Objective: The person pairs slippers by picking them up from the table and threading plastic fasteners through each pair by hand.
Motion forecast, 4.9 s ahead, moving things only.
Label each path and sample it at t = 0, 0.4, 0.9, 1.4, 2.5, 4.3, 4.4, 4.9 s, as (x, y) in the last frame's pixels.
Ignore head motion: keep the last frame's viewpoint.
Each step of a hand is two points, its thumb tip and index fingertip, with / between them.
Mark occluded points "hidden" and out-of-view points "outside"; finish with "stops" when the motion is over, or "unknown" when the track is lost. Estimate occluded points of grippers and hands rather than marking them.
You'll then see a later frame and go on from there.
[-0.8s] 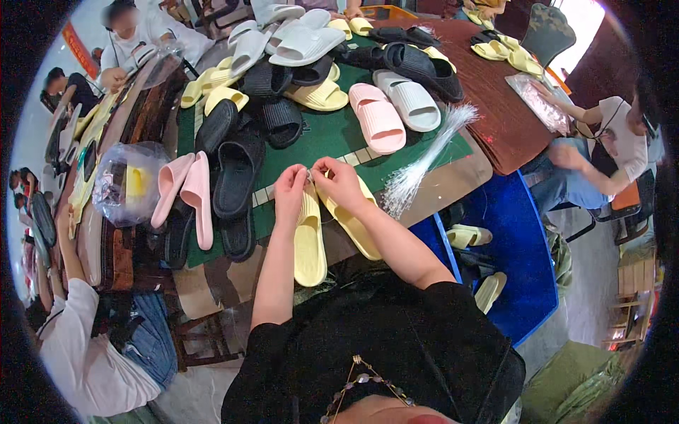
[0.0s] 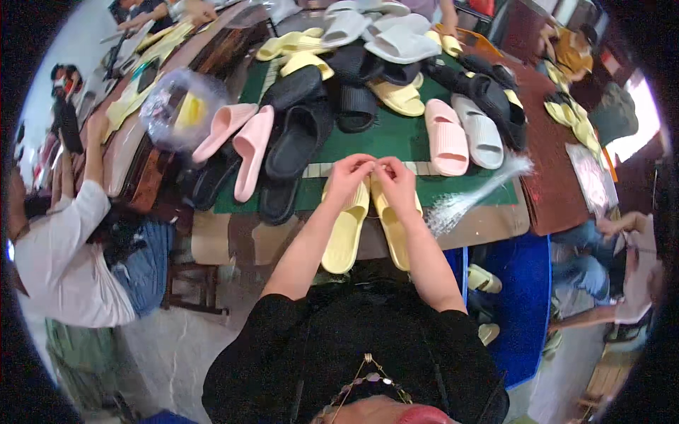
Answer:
yellow slipper: (346, 228) (346, 228) (346, 228) (346, 228) (346, 228) (346, 228) (346, 228) (357, 209)
left hand: (372, 164)/(374, 159) (368, 159)/(371, 160) (381, 171)/(376, 157) outside unknown

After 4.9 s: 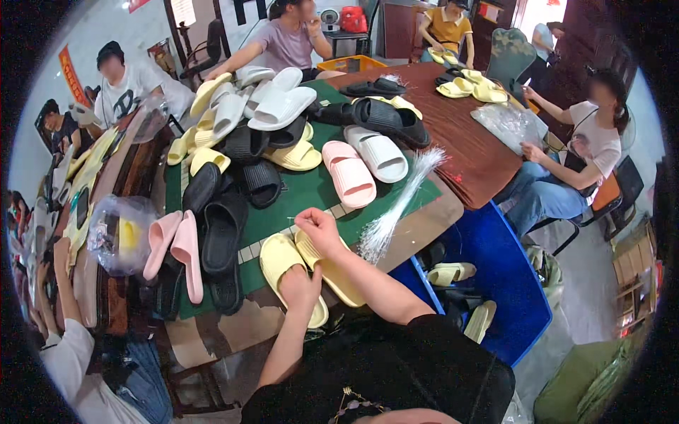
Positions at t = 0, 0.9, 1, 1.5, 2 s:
yellow slipper: (290, 276) (232, 287) (210, 282) (135, 236) (148, 239)
yellow slipper: (332, 270) (286, 298) (267, 290) (170, 245) (173, 259)
thin plastic fastener: (293, 219) (256, 207) (250, 206) hidden hidden
left hand: (318, 264)/(302, 275) (267, 306)/(258, 296) (245, 305)/(234, 294) (153, 243)/(141, 234) (267, 241)/(269, 228)
right hand: (296, 221)/(298, 221) (317, 239)/(318, 237) (305, 253)/(306, 251) (295, 280)/(295, 277) (292, 278)/(293, 275)

